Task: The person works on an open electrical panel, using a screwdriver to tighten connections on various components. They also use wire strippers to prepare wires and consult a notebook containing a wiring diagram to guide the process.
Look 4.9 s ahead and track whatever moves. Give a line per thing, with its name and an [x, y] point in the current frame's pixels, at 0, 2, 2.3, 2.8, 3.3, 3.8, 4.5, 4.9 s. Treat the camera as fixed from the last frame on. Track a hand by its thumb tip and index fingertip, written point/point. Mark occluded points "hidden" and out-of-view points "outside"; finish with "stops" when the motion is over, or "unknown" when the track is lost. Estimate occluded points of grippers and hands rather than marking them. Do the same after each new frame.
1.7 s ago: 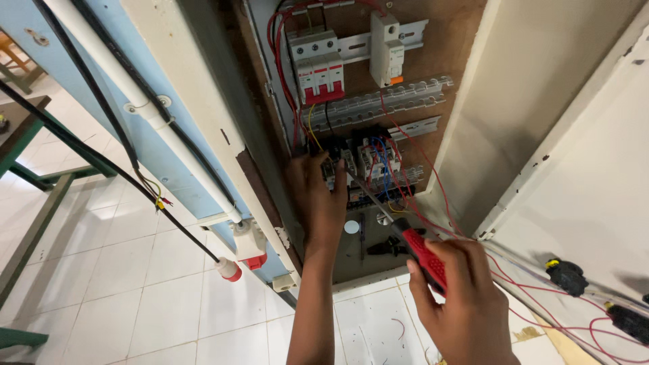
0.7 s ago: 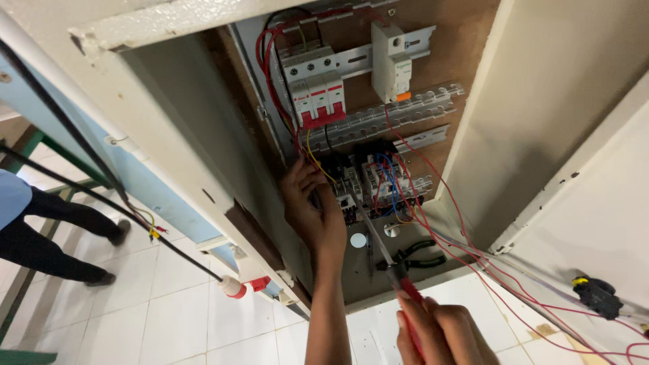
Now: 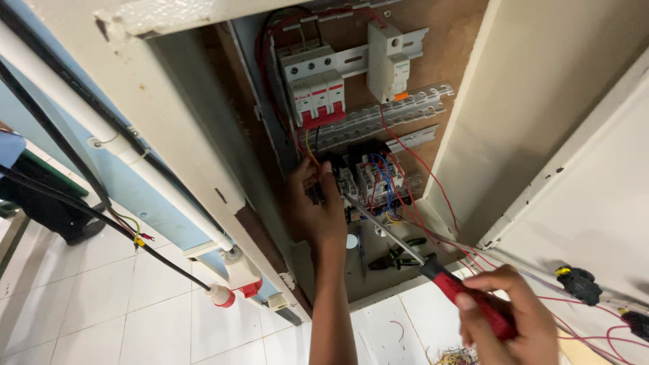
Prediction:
red-handled screwdriver: [428, 266] [529, 288] [563, 308] [568, 364] outside outside outside [470, 271]
long red wire: [461, 261] [461, 261] [461, 261] [466, 248] [526, 319] [556, 318] [448, 244] [453, 249]
left hand: [324, 167]/[310, 161] [416, 149]/[417, 143] [447, 161]/[448, 159] [504, 258]/[505, 264] [573, 337]/[577, 341] [626, 359]/[637, 356] [454, 271]/[439, 253] [460, 264]/[462, 255]
right hand: [462, 295]/[466, 289] [542, 327]/[513, 313] [579, 354]/[544, 334] outside/[557, 364] outside outside [535, 352]/[524, 335] [484, 279]/[483, 262]

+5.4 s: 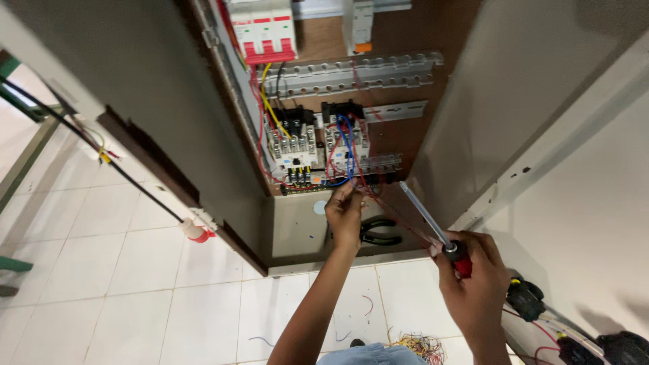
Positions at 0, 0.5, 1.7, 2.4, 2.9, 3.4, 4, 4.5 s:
red-handled screwdriver: [444, 241] [368, 306] [364, 238] [358, 242] [358, 239] [358, 234] [359, 235] [367, 299]
long red wire: [396, 217] [411, 238] [408, 243] [410, 245] [414, 251] [416, 248] [413, 254] [426, 266]
left hand: [358, 193]/[355, 180] [364, 189]/[375, 174] [362, 179]/[352, 191] [366, 174]/[355, 183] [368, 173]/[355, 179] [367, 169]/[351, 183] [368, 178]/[354, 186] [356, 212]/[359, 206]
right hand: [442, 251]/[447, 238] [369, 300]/[362, 286] [367, 221]/[368, 195] [365, 236]/[366, 222] [374, 242]/[372, 206] [371, 237]/[372, 203] [372, 238]/[365, 209] [374, 284]/[365, 266]

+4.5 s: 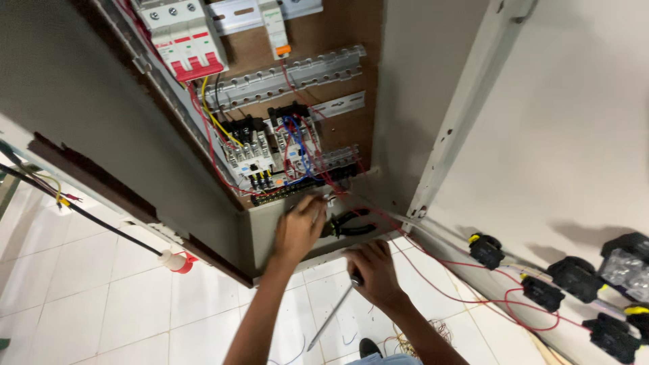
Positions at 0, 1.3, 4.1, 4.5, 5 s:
red-handled screwdriver: [350, 289] [371, 335] hidden outside outside
left hand: [323, 208]/[326, 202] [274, 218]/[280, 215] unknown
right hand: [355, 273]/[342, 258] [359, 339]/[362, 343] outside outside outside

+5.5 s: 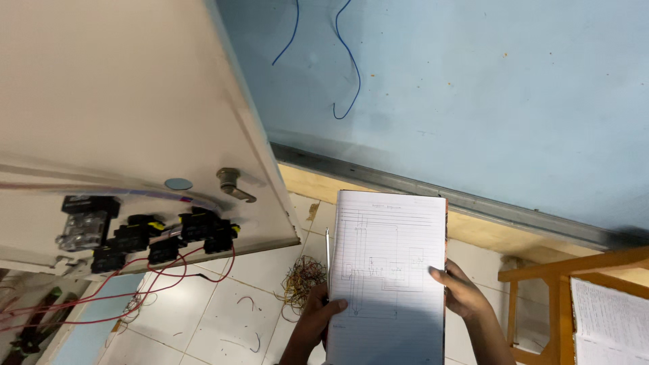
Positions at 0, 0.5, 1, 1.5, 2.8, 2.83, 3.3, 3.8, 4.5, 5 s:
red-handled screwdriver: [328, 284] [271, 332] outside outside outside outside outside outside outside outside
notebook with wiring diagram: [387, 279] [348, 314] outside outside outside outside outside outside outside outside
left hand: [346, 302]/[347, 297] outside/[284, 342] outside outside outside outside outside outside outside outside
right hand: [431, 270]/[419, 256] [399, 321]/[395, 291] [346, 339]/[340, 325] outside/[307, 312] outside/[291, 333] outside/[284, 343] outside outside outside outside

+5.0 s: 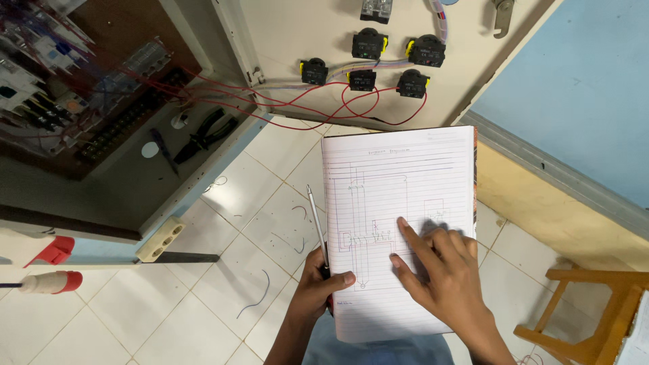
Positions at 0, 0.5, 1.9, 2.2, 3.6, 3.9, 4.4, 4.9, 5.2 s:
red-handled screwdriver: [324, 253] [324, 248] [249, 274] [246, 279] [217, 306] [221, 307] [214, 304] [221, 304] [215, 303]
notebook with wiring diagram: [401, 233] [402, 229] [315, 218] [313, 225] [259, 241] [265, 242] [269, 249] stops
long red wire: [253, 116] [253, 116] [253, 116] [253, 116] [181, 85] [178, 80] [207, 98] [224, 97] [240, 113]
left hand: [354, 275]/[348, 266] [353, 272]/[355, 252] [284, 283]/[282, 267] [280, 290]/[279, 270] [248, 303]/[241, 286] [251, 309]/[251, 288] stops
right hand: [394, 257]/[402, 224] [400, 260]/[401, 235] [359, 220]/[364, 166] [358, 227]/[355, 191] [95, 42]/[115, 51] [118, 64]/[128, 79] [155, 79]/[156, 86] [190, 87]/[185, 86] [223, 109]/[220, 111]

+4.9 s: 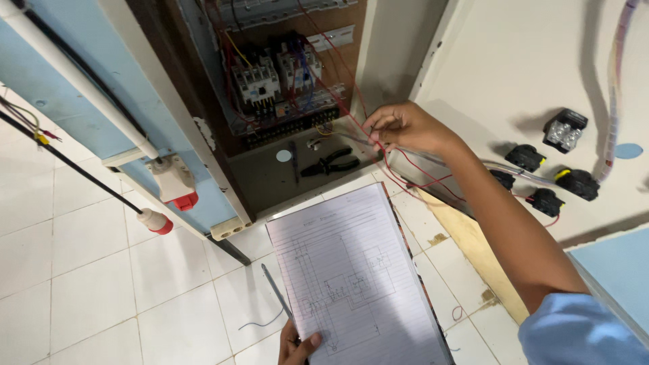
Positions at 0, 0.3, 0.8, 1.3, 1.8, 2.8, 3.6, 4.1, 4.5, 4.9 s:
red-handled screwdriver: [289, 314] [289, 311] [292, 308] [300, 308] [306, 307] [331, 296] [323, 296] stops
notebook with wiring diagram: [354, 288] [355, 287] [357, 290] [366, 293] [372, 295] [408, 294] [396, 294] [395, 292] stops
long red wire: [381, 148] [388, 165] [402, 184] [427, 190] [439, 196] [416, 182] stops
left hand: [318, 338]/[316, 312] [320, 338]/[319, 311] [322, 337]/[322, 312] [328, 337]/[329, 314] [334, 337]/[335, 315] [359, 330]/[357, 306] [350, 328]/[348, 306] stops
right hand: [371, 134]/[365, 132] [384, 158]/[379, 159] [414, 191]/[404, 191] [435, 195]/[442, 185] [472, 205]/[467, 190] [506, 194]/[503, 181] [494, 193]/[500, 177] [497, 194]/[493, 183] [490, 199]/[505, 190] [501, 227]/[506, 232]

